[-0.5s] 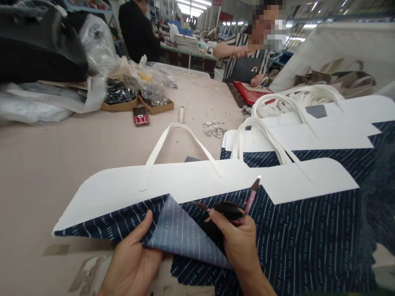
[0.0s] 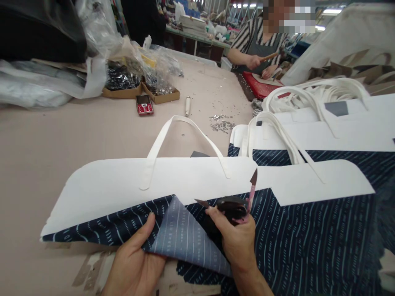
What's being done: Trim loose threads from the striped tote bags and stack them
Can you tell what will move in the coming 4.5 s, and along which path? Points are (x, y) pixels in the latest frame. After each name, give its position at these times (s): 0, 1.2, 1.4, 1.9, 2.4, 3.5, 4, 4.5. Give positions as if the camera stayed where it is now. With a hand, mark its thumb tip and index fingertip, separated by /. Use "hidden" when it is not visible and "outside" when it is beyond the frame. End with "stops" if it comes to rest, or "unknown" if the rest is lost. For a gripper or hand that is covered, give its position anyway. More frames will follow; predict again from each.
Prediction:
thread snips, pink blade and black cloth bunch: (232, 209) (229, 215) (227, 217) (224, 215) (229, 216) (237, 211) (257, 214) (281, 217)
navy striped tote panel with white top: (160, 201) (157, 204) (159, 205) (158, 203) (159, 203) (188, 208) (117, 181) (29, 178)
left hand: (159, 214)/(165, 200) (156, 216)/(157, 198) (158, 219)/(158, 198) (160, 219)/(165, 203) (156, 218)/(157, 201) (163, 215)/(173, 211) outside unknown
right hand: (210, 208)/(213, 210) (206, 217)/(208, 214) (207, 220)/(207, 213) (203, 216)/(204, 212) (203, 214)/(208, 212) (205, 207)/(212, 206) unknown

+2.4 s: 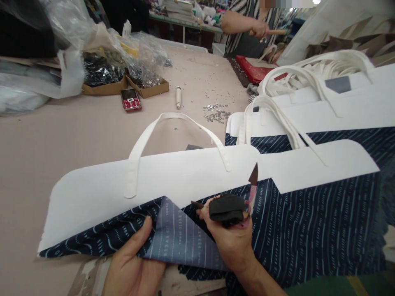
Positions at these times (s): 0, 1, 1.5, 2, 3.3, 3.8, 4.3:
thread snips, pink blade and black cloth bunch: (228, 210) (237, 204) (258, 205) (284, 207) (294, 235) (230, 227) (237, 227)
navy striped tote panel with white top: (157, 201) (187, 204) (106, 184) (5, 190) stops
navy striped tote panel with white top: (315, 201) (315, 201) (315, 201) (315, 201) (175, 234) (153, 247) (165, 232)
left hand: (152, 219)/(153, 201) (158, 216)/(170, 209) outside unknown
right hand: (202, 210)/(206, 207) (203, 202)/(211, 200) unknown

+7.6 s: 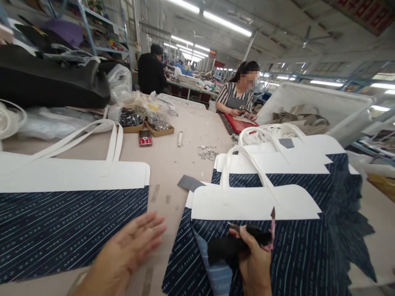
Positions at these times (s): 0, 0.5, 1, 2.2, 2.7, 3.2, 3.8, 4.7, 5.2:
thread snips, pink blade and black cloth bunch: (252, 238) (261, 245) (228, 243) (210, 251) (209, 250) (208, 252) (211, 252) (208, 250) (232, 247)
navy striped tote panel with white top: (259, 229) (262, 231) hidden (145, 255) (147, 256) (145, 262) (140, 269) (148, 267) (109, 230)
right hand: (242, 226)/(262, 213) (251, 237)/(255, 232) (212, 238)/(217, 239) (190, 248)/(194, 247) (189, 245)/(193, 246) (187, 248)/(193, 246) (189, 248)/(193, 250) (189, 249)/(196, 247) unknown

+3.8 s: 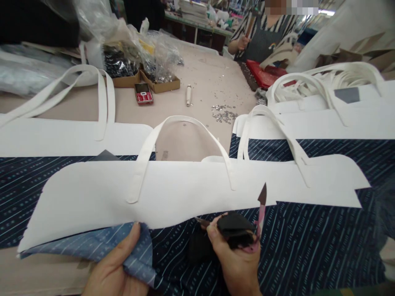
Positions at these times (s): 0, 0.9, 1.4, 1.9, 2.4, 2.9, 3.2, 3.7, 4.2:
thread snips, pink blade and black cloth bunch: (236, 229) (231, 226) (261, 224) (295, 223) (308, 234) (249, 226) (244, 227) stops
navy striped tote panel with white top: (157, 226) (165, 223) (121, 194) (60, 153) stops
navy striped tote panel with white top: (312, 218) (312, 218) (312, 218) (312, 218) (260, 206) (183, 218) (184, 209) (175, 203) (170, 204)
left hand: (138, 229)/(128, 205) (147, 227)/(140, 210) unknown

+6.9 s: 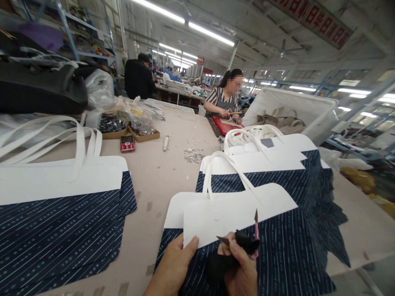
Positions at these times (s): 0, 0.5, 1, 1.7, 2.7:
thread snips, pink blade and black cloth bunch: (243, 244) (228, 251) (207, 261) (215, 264) (203, 267)
navy striped tote panel with white top: (241, 238) hidden hidden (146, 264) (141, 273)
right hand: (232, 241)/(238, 236) (211, 246)/(217, 247) (186, 258)/(188, 266) (192, 262)/(195, 264) (181, 264)/(187, 262)

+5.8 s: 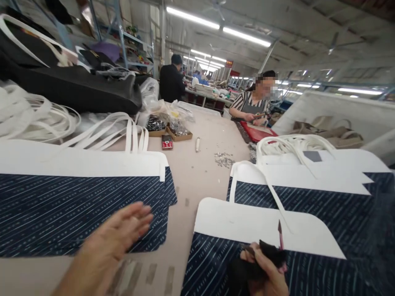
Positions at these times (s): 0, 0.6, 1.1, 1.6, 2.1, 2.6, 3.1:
thread snips, pink blade and black cloth bunch: (268, 256) (272, 261) (256, 262) (242, 262) (240, 264) (238, 264) (248, 266)
navy striped tote panel with white top: (262, 251) (262, 251) (240, 249) (217, 247) (194, 245) (183, 246) (182, 248)

